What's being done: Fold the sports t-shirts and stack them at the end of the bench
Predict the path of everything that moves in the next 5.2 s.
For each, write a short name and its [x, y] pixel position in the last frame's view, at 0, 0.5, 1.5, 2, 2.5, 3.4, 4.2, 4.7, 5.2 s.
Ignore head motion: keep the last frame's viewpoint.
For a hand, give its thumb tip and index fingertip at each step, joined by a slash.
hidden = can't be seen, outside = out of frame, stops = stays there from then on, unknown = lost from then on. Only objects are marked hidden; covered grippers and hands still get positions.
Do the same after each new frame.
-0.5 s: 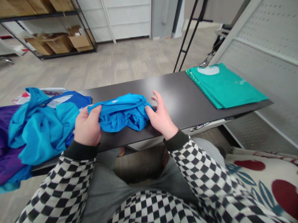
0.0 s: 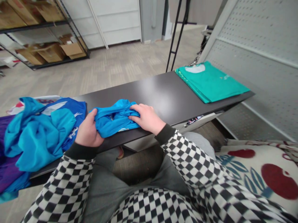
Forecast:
bright blue Dalian marathon t-shirt: [115, 118] [122, 111] [120, 119] [123, 119] [125, 128] [133, 124] [134, 120] [90, 106] [126, 114]
left hand: [100, 108]/[103, 112] [84, 110]/[83, 107] [88, 112]/[88, 114] [83, 117]/[86, 115] unknown
right hand: [129, 117]/[130, 110] [149, 103]/[147, 97] [154, 100]/[150, 93] [141, 115]/[138, 101] [143, 118]/[139, 112] [163, 93]/[161, 97] [171, 89]/[167, 83] [207, 57]/[185, 63] unknown

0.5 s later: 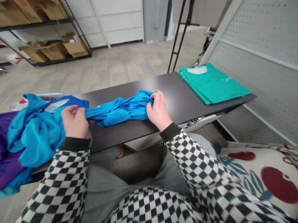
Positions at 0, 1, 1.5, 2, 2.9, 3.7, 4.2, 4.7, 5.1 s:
bright blue Dalian marathon t-shirt: [123, 110] [122, 118] [124, 118] [126, 127] [134, 123] [135, 119] [93, 104] [127, 113] [140, 116]
left hand: [86, 108]/[85, 105] [90, 110]/[89, 112] [85, 114]/[87, 113] unknown
right hand: [150, 103]/[148, 97] [156, 100]/[152, 93] [142, 114]/[140, 101] [144, 118]/[140, 112] [165, 93]/[162, 97] [173, 89]/[169, 84] [210, 59]/[187, 64] unknown

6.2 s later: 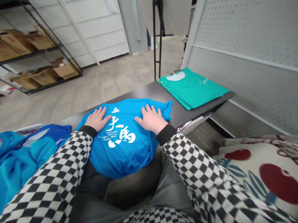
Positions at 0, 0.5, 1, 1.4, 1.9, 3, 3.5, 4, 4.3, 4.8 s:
bright blue Dalian marathon t-shirt: [122, 133] [122, 130] [119, 132] [120, 131] [121, 142] [119, 135] [121, 135] [126, 131] [129, 131] [132, 128]
left hand: [110, 115]/[105, 108] [106, 127]/[107, 121] [111, 174]/[108, 172] [121, 174]/[116, 169] [103, 180]/[109, 182] [84, 174]/[82, 158] [90, 136]/[83, 131] [126, 117]/[122, 109] [150, 104]/[147, 98] [152, 97]/[148, 91]
right hand: [136, 117]/[142, 106] [140, 111]/[140, 106] [130, 121]/[135, 111] [132, 122]/[134, 112] [132, 122]/[134, 112] [133, 112]/[135, 108] [147, 112]/[149, 104] [164, 102]/[161, 100] [165, 102]/[165, 100] [162, 102]/[161, 101]

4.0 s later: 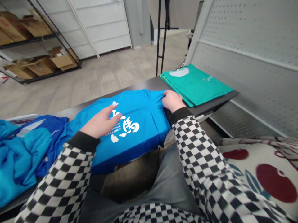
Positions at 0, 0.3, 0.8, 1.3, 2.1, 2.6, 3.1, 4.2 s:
bright blue Dalian marathon t-shirt: [125, 126] [128, 126] [131, 123] [125, 124] [130, 122] [131, 123] stops
left hand: [127, 111]/[123, 103] [151, 99]/[149, 93] [153, 92]/[150, 86] [113, 103]/[111, 100] [65, 128]/[69, 129] [104, 113]/[100, 106] [112, 108]/[106, 102] [139, 92]/[135, 85]
right hand: [166, 98]/[163, 96] [167, 98]/[167, 97] [164, 97]/[163, 97] [172, 89]/[172, 87] [171, 89]/[169, 89] [168, 82]/[173, 78] [178, 72]/[182, 66] [151, 91]/[159, 85]

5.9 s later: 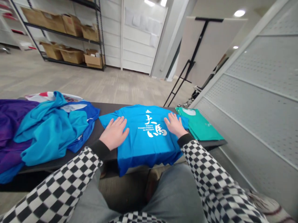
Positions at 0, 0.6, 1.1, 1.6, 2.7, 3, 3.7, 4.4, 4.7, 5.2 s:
left hand: [127, 128]/[127, 120] [130, 140]/[127, 127] [123, 120]/[123, 114] [120, 122]/[113, 114] [118, 120]/[116, 113] [119, 122]/[119, 115] [120, 125]/[117, 117] [115, 122]/[111, 116] [131, 139]/[131, 129] [134, 156]/[134, 139]
right hand: [165, 118]/[168, 113] [163, 130]/[166, 123] [155, 111]/[157, 107] [146, 109]/[150, 105] [126, 116]/[129, 109] [123, 118]/[126, 110] unknown

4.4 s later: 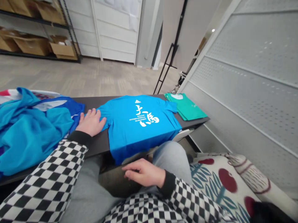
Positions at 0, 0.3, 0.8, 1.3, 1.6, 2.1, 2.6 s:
left hand: [104, 116]/[99, 111] [124, 129]/[123, 120] [130, 145]/[128, 129] [124, 147]/[123, 130] [118, 150]/[119, 132] [113, 152]/[116, 136] [113, 152]/[114, 135]
right hand: [126, 176]/[120, 172] [142, 147]/[136, 144] [130, 171]/[127, 171] [131, 180]/[127, 178] [131, 181]/[128, 178] stops

